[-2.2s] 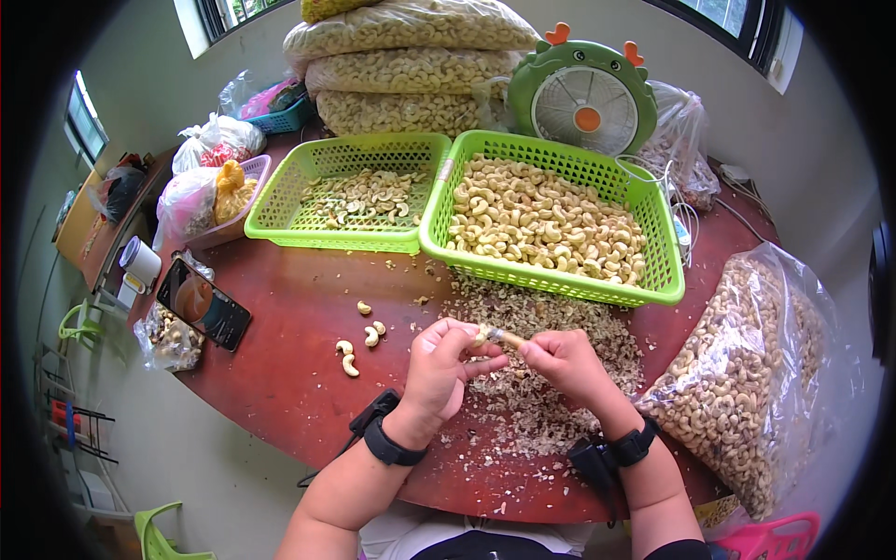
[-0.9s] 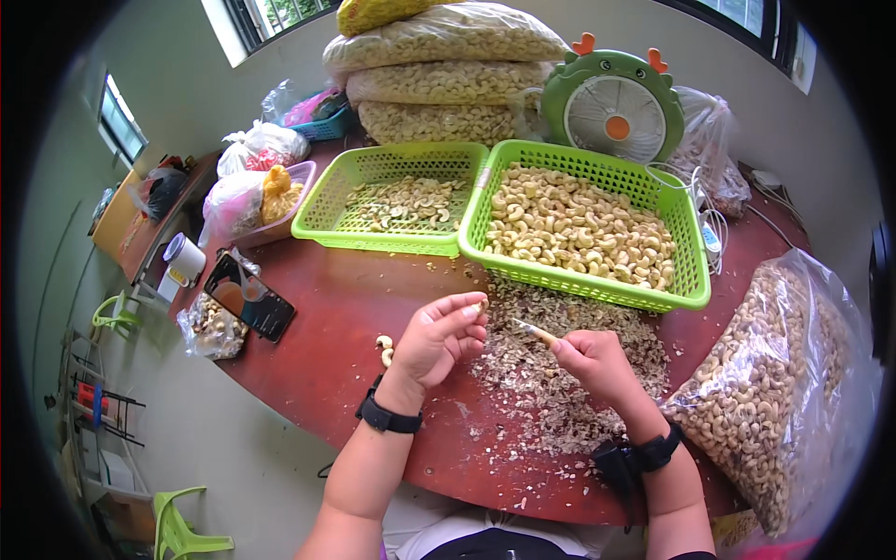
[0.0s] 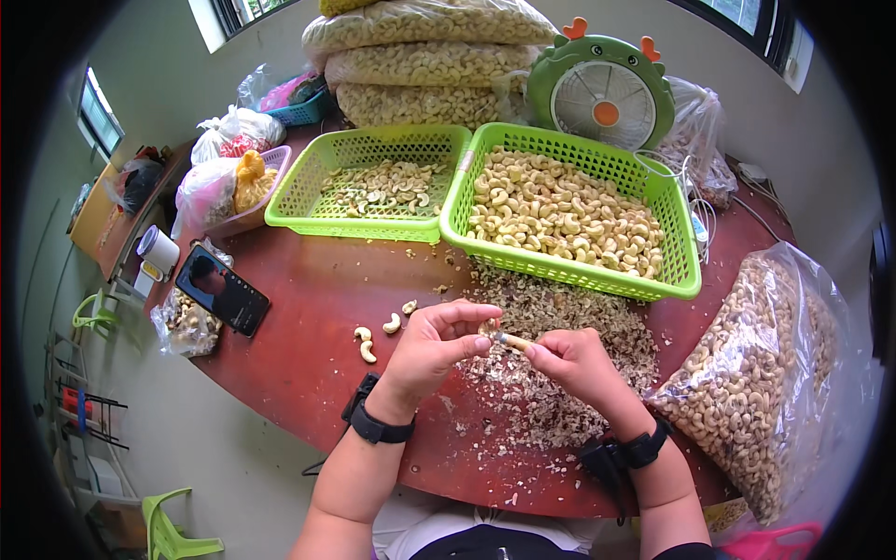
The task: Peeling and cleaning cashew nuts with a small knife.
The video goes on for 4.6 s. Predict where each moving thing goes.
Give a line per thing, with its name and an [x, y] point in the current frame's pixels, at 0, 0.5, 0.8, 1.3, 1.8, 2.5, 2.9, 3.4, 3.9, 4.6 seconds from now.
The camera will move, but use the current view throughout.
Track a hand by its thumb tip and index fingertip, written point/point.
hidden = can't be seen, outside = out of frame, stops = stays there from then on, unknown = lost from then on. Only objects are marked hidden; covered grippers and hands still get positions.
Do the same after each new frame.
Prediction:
small wooden-handled knife: [515, 342] [515, 344] [518, 340] [519, 339] [516, 336] [519, 334] [520, 335] [524, 334] [524, 333] [534, 326]
right hand: [529, 352]/[538, 364] [530, 353]/[540, 368] [531, 346]/[543, 359] [532, 348]/[541, 361] [531, 348]/[536, 356] [531, 345]/[542, 363] [531, 346]/[541, 362] [532, 343]/[541, 360] [535, 340]/[545, 365] [544, 337]/[552, 359]

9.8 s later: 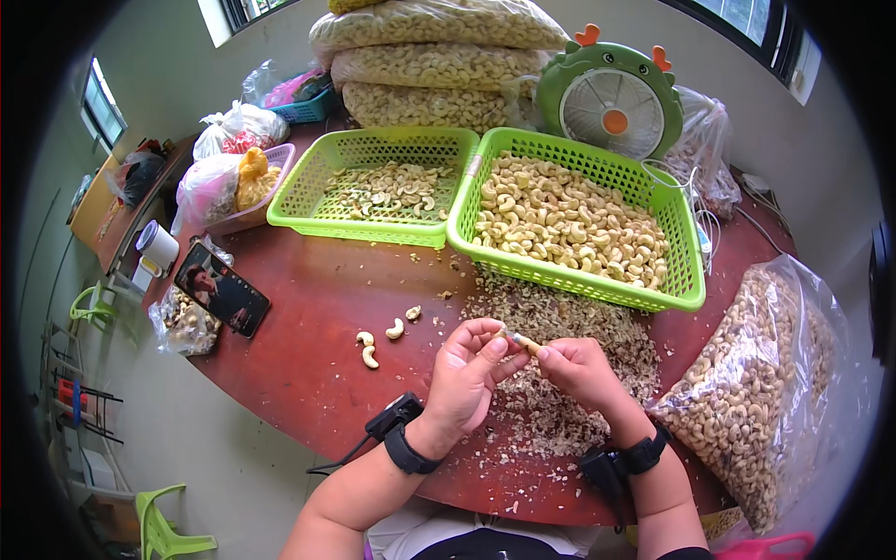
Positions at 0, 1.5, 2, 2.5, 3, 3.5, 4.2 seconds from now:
small wooden-handled knife: [529, 343] [555, 319] [545, 329] [533, 341] stops
cashew nut: [414, 312] hidden [485, 314] [508, 320] [503, 323] [504, 316] [503, 326]
left hand: [500, 341]/[500, 327] [413, 307]/[414, 295] [476, 325]/[485, 292] [501, 333]/[504, 310] [503, 334]/[501, 316] [499, 329]/[506, 309] [496, 336]/[502, 319]
right hand: [540, 351]/[550, 379] [569, 328]/[580, 352] [556, 342]/[570, 365] [546, 353]/[551, 370] [548, 351]/[554, 372] [542, 349]/[552, 373] [540, 353]/[553, 374]

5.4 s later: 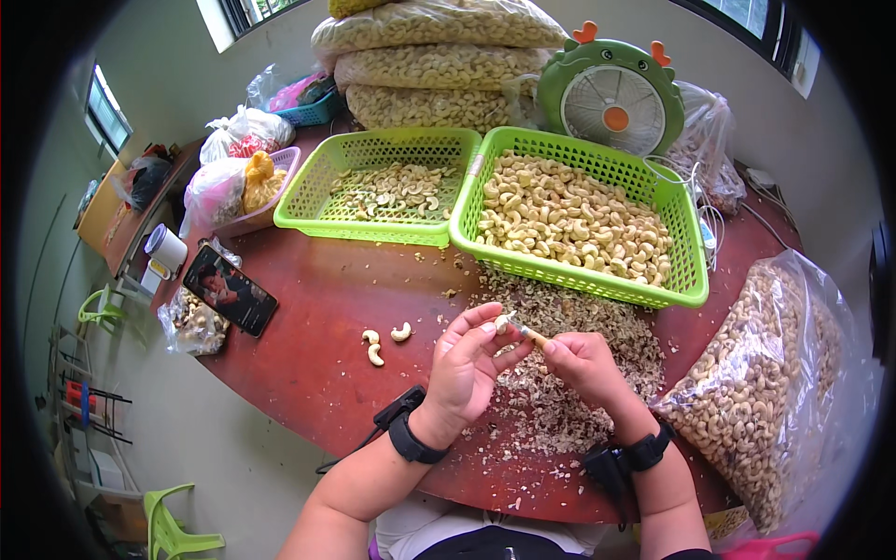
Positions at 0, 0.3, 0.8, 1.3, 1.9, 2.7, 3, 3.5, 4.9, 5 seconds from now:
small wooden-handled knife: [536, 337] [531, 335] [565, 319] [547, 326] [562, 316] [534, 339] [533, 340] [534, 334] [604, 305] [604, 306]
cashew nut: [501, 323] [509, 325] [511, 322] [498, 318] [417, 265] [509, 315] [510, 319] [500, 320] hidden hidden
left hand: [491, 328]/[496, 310] [493, 330]/[498, 318] [508, 328]/[506, 317] [498, 325]/[496, 311] [418, 289]/[394, 268] [500, 329]/[504, 306] [500, 330]/[508, 310] [490, 330]/[499, 310] unknown
right hand: [546, 344]/[556, 372] [544, 344]/[556, 371] [573, 328]/[578, 353] [558, 336]/[569, 356] [575, 328]/[584, 351] [548, 348]/[559, 373] [546, 350]/[556, 373] [548, 341]/[558, 363] [610, 308]/[614, 332] [611, 308]/[615, 332]

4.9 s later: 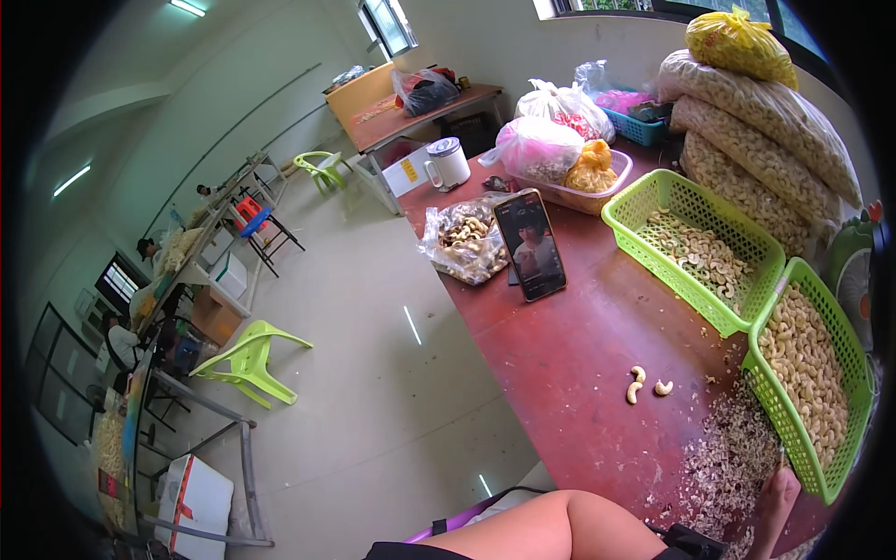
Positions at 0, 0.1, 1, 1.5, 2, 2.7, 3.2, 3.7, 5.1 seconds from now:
small wooden-handled knife: [783, 463] [782, 464] [777, 469] [775, 471] [773, 473] [771, 477] [775, 468] [773, 464] [747, 465]
cashew nut: [664, 389] [664, 389] [664, 389] [664, 389] [664, 389] [664, 389] [664, 389] [683, 394] [756, 435]
right hand: [785, 469]/[770, 490] [786, 469]/[771, 491] [781, 477]/[765, 497] [777, 481]/[762, 498] [778, 482]/[759, 505] [774, 485]/[758, 506] [779, 472]/[766, 496] [772, 476]/[764, 491] [751, 474]/[735, 499]

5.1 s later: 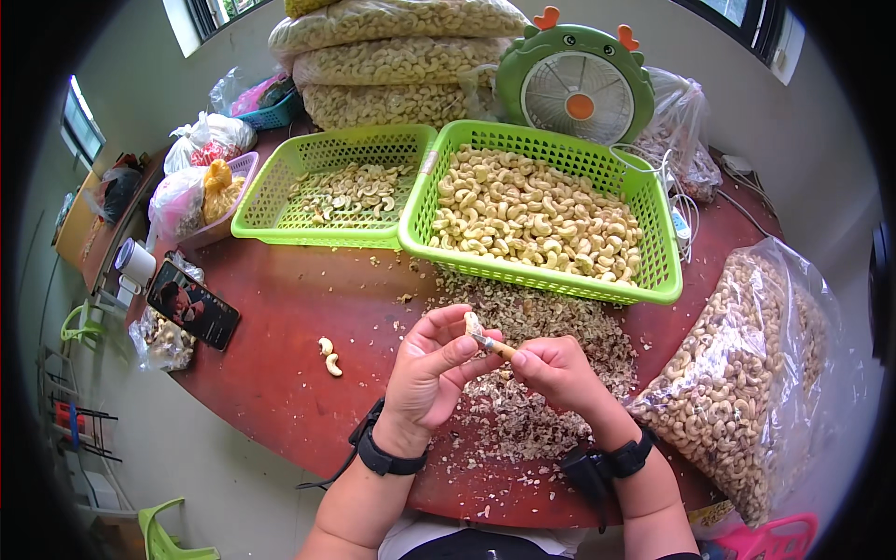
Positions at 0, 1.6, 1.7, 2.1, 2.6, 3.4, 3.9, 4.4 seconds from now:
cashew nut: [472, 323] [475, 335] [476, 335] [477, 327] [485, 338] [480, 329] [472, 323] [474, 322]
left hand: [471, 343]/[465, 310] [477, 348]/[469, 322] [478, 348]/[470, 322] [483, 344]/[476, 313] [488, 348]/[481, 320] [485, 342]/[478, 316] stops

